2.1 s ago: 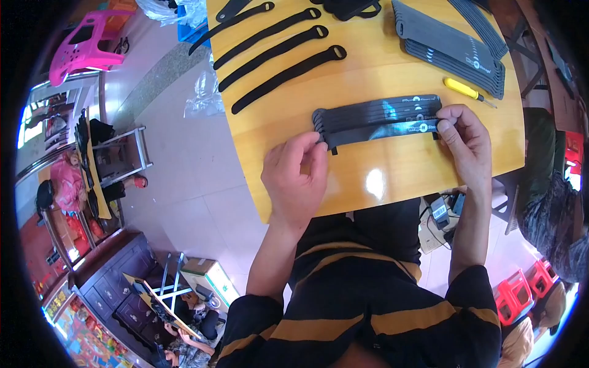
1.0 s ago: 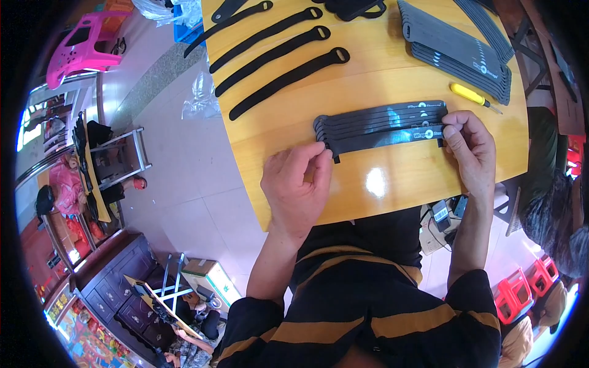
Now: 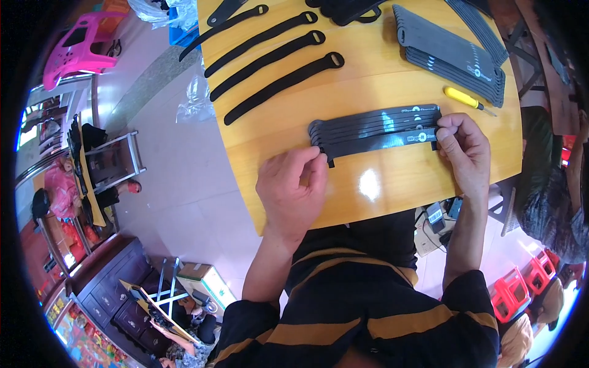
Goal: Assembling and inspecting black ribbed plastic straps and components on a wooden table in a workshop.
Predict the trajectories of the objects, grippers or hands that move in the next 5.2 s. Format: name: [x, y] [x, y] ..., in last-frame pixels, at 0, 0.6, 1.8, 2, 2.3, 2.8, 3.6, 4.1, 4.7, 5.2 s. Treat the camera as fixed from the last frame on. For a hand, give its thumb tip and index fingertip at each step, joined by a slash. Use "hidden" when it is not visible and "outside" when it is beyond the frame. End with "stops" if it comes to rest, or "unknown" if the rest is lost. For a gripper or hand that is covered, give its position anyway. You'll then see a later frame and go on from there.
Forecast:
left hand: [320, 157]/[317, 153] [321, 158]/[319, 156] [315, 157]/[314, 154] [316, 156]/[313, 155] [315, 156]/[314, 155] [314, 186]/[314, 171] [346, 199]/[330, 149] [341, 199]/[327, 150] [337, 190]/[312, 146] [349, 187]/[329, 137]
right hand: [439, 130]/[439, 123] [441, 128]/[442, 123] [433, 129]/[439, 130] [434, 129]/[440, 130] [433, 130]/[442, 132] [441, 138]/[450, 132] [375, 183]/[392, 129] [393, 173]/[425, 122] [398, 159]/[429, 111] [399, 161]/[430, 114]

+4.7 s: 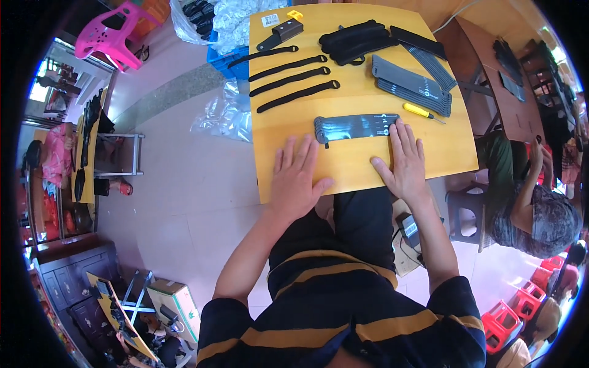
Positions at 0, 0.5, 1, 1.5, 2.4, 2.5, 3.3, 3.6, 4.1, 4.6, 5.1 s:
black hook-and-loop strap: [297, 94] [297, 94] [297, 94] [297, 94] [297, 94] [297, 94] [325, 95] [355, 180] [348, 226] [359, 223] [370, 183]
left hand: [327, 181]/[314, 142] [337, 179]/[326, 137] [325, 180]/[319, 141] [310, 167]/[304, 133] [328, 143]/[323, 116] [329, 136]/[323, 110] [335, 78]/[332, 79] [350, 141]/[349, 137] [328, 185]/[329, 173] [316, 184]/[312, 174] [319, 169]/[322, 160]
right hand: [374, 160]/[395, 125] [375, 161]/[396, 126] [375, 160]/[396, 127] [375, 158]/[396, 125] [373, 157]/[395, 125] [374, 157]/[397, 124] [404, 145]/[410, 130] [373, 172]/[364, 148] [345, 197]/[343, 201] [340, 200]/[339, 201] [382, 187]/[376, 183]

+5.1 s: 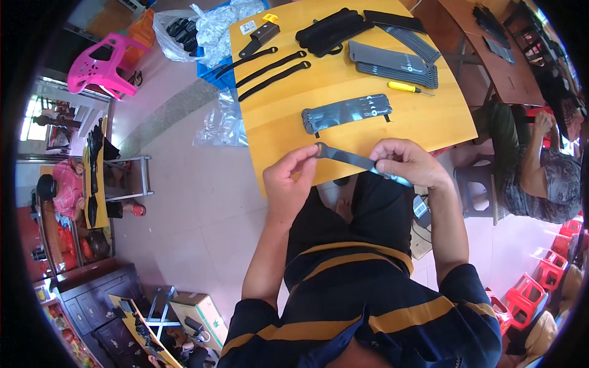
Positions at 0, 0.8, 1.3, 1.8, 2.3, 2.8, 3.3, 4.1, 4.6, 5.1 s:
black hook-and-loop strap: [363, 163] [348, 127] stops
left hand: [312, 157]/[313, 149] [308, 147]/[310, 141] stops
right hand: [377, 166]/[371, 163] [387, 123]/[387, 116] [389, 116]/[391, 114] stops

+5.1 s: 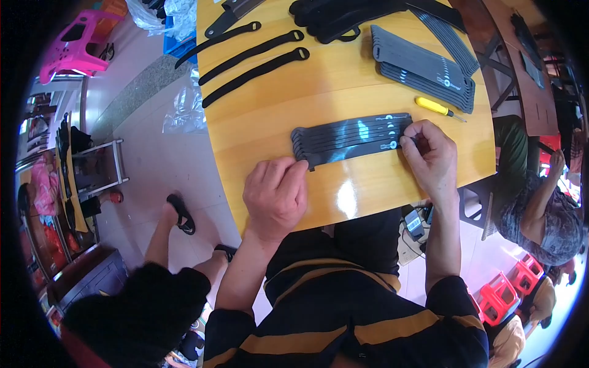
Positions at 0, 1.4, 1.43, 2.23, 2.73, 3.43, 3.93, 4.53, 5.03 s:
left hand: [298, 171]/[304, 165] [296, 170]/[301, 164] [296, 170]/[300, 164] [276, 154]/[280, 147] [274, 159]/[277, 130] [317, 141]/[309, 102] [312, 176]/[300, 133] [319, 184]/[294, 138] [317, 186]/[292, 139]
right hand: [405, 140]/[410, 138] [376, 159]/[386, 144] [360, 169]/[366, 152] [355, 163]/[389, 114] [346, 148]/[381, 99] [355, 134]/[379, 94] [378, 149]/[404, 113] [310, 200]/[315, 143] [362, 180]/[381, 128]

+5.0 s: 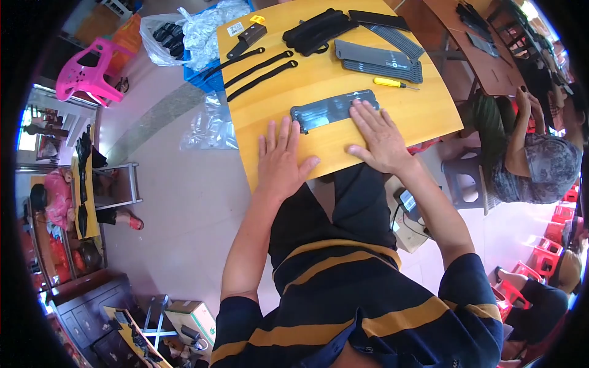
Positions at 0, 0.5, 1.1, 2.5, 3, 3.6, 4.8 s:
black hook-and-loop strap: [260, 78] [260, 78] [257, 71] [361, 163] [345, 134] [341, 122] [339, 123]
left hand: [315, 159]/[293, 123] [294, 122]/[278, 98] [278, 65]/[278, 63] [318, 170]/[321, 161] [301, 150]/[302, 142] stops
right hand: [349, 149]/[355, 109] [368, 142]/[381, 102] [387, 130]/[388, 108] [339, 160]/[333, 159] [376, 133]/[375, 130] [376, 116]/[375, 110] [376, 117]/[377, 115]

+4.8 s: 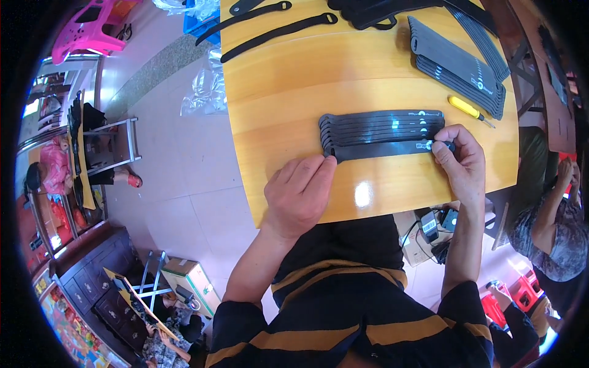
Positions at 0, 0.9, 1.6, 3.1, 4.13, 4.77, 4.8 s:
left hand: [326, 167]/[331, 160] [327, 167]/[332, 162] [330, 167]/[333, 160] [331, 165]/[330, 160] [337, 163]/[336, 154] [369, 185]/[347, 128] [365, 185]/[342, 128]
right hand: [433, 144]/[436, 142] [433, 145]/[437, 142] [434, 143]/[437, 141] [460, 147]/[468, 145] [392, 180]/[420, 130] [395, 172]/[420, 125] [395, 172]/[421, 125]

